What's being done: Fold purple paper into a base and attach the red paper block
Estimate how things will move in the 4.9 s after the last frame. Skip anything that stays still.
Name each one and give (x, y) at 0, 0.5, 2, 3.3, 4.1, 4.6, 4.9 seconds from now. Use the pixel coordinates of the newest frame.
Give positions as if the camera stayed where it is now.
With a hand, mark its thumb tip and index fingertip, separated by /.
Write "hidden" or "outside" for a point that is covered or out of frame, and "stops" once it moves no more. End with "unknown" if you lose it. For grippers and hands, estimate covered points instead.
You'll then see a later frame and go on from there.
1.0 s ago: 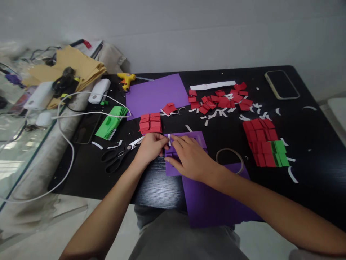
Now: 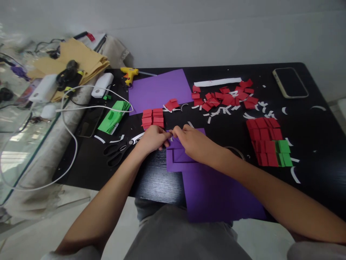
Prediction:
folded purple paper base: (187, 150) (187, 150) (186, 150) (186, 143) (187, 145) stops
short white tape strip: (171, 138) (171, 138) (171, 138) (174, 127) stops
left hand: (170, 136)/(169, 141) (168, 141)/(167, 145) (161, 151)/(171, 145) (175, 135)/(168, 136) (174, 139)/(175, 135) (176, 141)/(176, 137) (176, 141)/(177, 138)
right hand: (188, 139)/(176, 140) (186, 140)/(171, 136) (182, 139)/(169, 134) (175, 124)/(175, 117) (177, 134)/(176, 136) (180, 133)/(179, 136) (185, 134)/(180, 138)

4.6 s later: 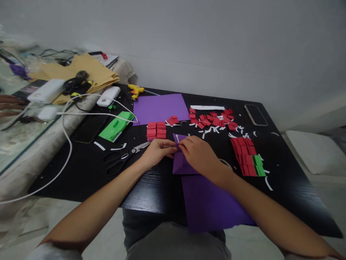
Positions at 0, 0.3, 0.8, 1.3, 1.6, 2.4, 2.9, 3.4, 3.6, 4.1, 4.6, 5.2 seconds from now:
right hand: (182, 144)/(180, 147) (186, 146)/(181, 149) (182, 144)/(180, 148) (183, 144)/(181, 150) (182, 144)/(180, 148) (180, 147)/(178, 150) (182, 146)/(179, 149) (181, 146)/(179, 148) (182, 146)/(179, 148) (181, 146)/(179, 148) (183, 144)/(181, 139) (184, 141)/(180, 135)

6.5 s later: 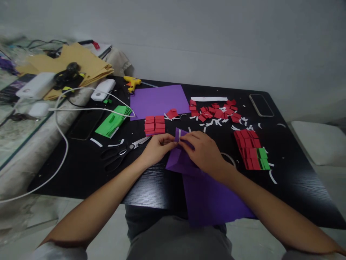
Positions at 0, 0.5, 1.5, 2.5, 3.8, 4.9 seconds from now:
folded purple paper base: (187, 155) (189, 157) (187, 158) (190, 153) (200, 159) (200, 159)
black-handled scissors: (130, 148) (130, 148) (130, 148) (130, 148) (129, 147) (154, 150)
roll of double-sided tape: (225, 164) (225, 164) (225, 164) (225, 164) (229, 163) (221, 178)
short white tape strip: (180, 135) (178, 140) (178, 138) (218, 128) hidden hidden
left hand: (180, 145)/(177, 145) (178, 145)/(179, 147) (178, 145)/(179, 146) (175, 145)/(172, 148) (119, 157)/(116, 151) (152, 173)/(144, 162)
right hand: (181, 142)/(179, 141) (182, 143)/(180, 145) (182, 142)/(181, 145) (223, 127)/(217, 128) (224, 167)/(216, 146) (203, 199)/(198, 153)

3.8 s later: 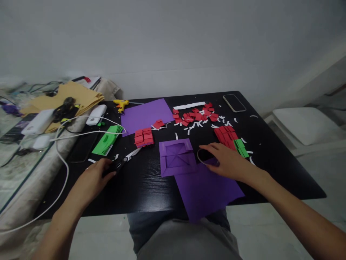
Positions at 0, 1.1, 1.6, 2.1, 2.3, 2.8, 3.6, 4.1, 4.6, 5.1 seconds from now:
black-handled scissors: (124, 160) (144, 158) (158, 148) (156, 138) (157, 138) (147, 140) (150, 136) (148, 138) (138, 144) (151, 161)
roll of double-sided tape: (207, 157) (185, 167) (179, 179) (181, 166) (178, 170) (181, 168) (177, 161) (170, 169) (170, 163) (180, 156)
left hand: (116, 171)/(112, 167) (143, 178)/(137, 170) (175, 171)/(166, 163) (175, 164)/(167, 157) (176, 164)/(170, 160) (169, 161)/(161, 157) (171, 157)/(164, 153) (171, 159)/(164, 155) (164, 156)/(156, 154) (151, 172)/(139, 169)
right hand: (208, 162)/(199, 146) (184, 190)/(179, 153) (173, 170)/(169, 172) (181, 203)/(170, 150) (181, 200)/(169, 153) (174, 181)/(172, 156) (176, 197)/(168, 154) (179, 173)/(168, 150) (176, 167)/(178, 170) (180, 161)/(182, 163)

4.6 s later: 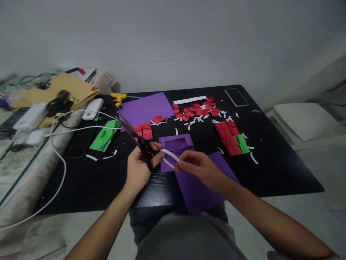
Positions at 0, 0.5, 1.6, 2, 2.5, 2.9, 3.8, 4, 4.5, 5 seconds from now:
black-handled scissors: (137, 139) (151, 157) (153, 161) (150, 162) (152, 167) (152, 169) (159, 145) (157, 141) (139, 158) (152, 164)
roll of double-sided tape: (171, 160) (181, 152) (183, 159) (181, 157) (180, 157) (179, 156) (175, 160) (175, 161) (182, 161) (179, 167)
short white tape strip: hidden hidden hidden hidden hidden hidden hidden hidden (179, 145) (173, 153)
left hand: (164, 152)/(156, 150) (151, 168)/(139, 165) (139, 171)/(138, 165) (134, 172)/(135, 162) (134, 174)/(135, 163) (133, 176)/(135, 164) (180, 166)/(169, 166) (180, 164)/(169, 165) (141, 174)/(128, 175) (140, 175)/(129, 178)
right hand: (177, 163)/(179, 166) (181, 157)/(183, 159) (182, 158)/(177, 154) (181, 165)/(175, 156) (180, 162)/(178, 155) (178, 159)/(175, 151) (176, 174)/(172, 145) (173, 182)/(167, 145) (182, 184)/(176, 138) (180, 188)/(167, 148)

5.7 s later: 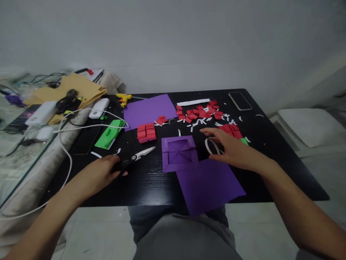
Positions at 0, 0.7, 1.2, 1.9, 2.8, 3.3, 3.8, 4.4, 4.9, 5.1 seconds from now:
short white tape strip: (173, 154) (171, 155) (166, 165) stops
left hand: (126, 170)/(122, 169) (142, 160)/(142, 163) (167, 169)/(165, 175) (170, 167)/(168, 172) (169, 167)/(168, 172) (167, 168)/(166, 173) (162, 173)/(166, 165) (165, 173)/(171, 160) (162, 169)/(161, 163) (164, 167)/(162, 167)
right hand: (210, 157)/(198, 133) (184, 173)/(171, 151) (176, 169)/(166, 158) (176, 169)/(166, 165) (175, 169)/(167, 166) (174, 170)/(168, 167) (174, 171)/(166, 167) (179, 176)/(166, 172) (179, 176)/(167, 172) (176, 172)/(167, 168)

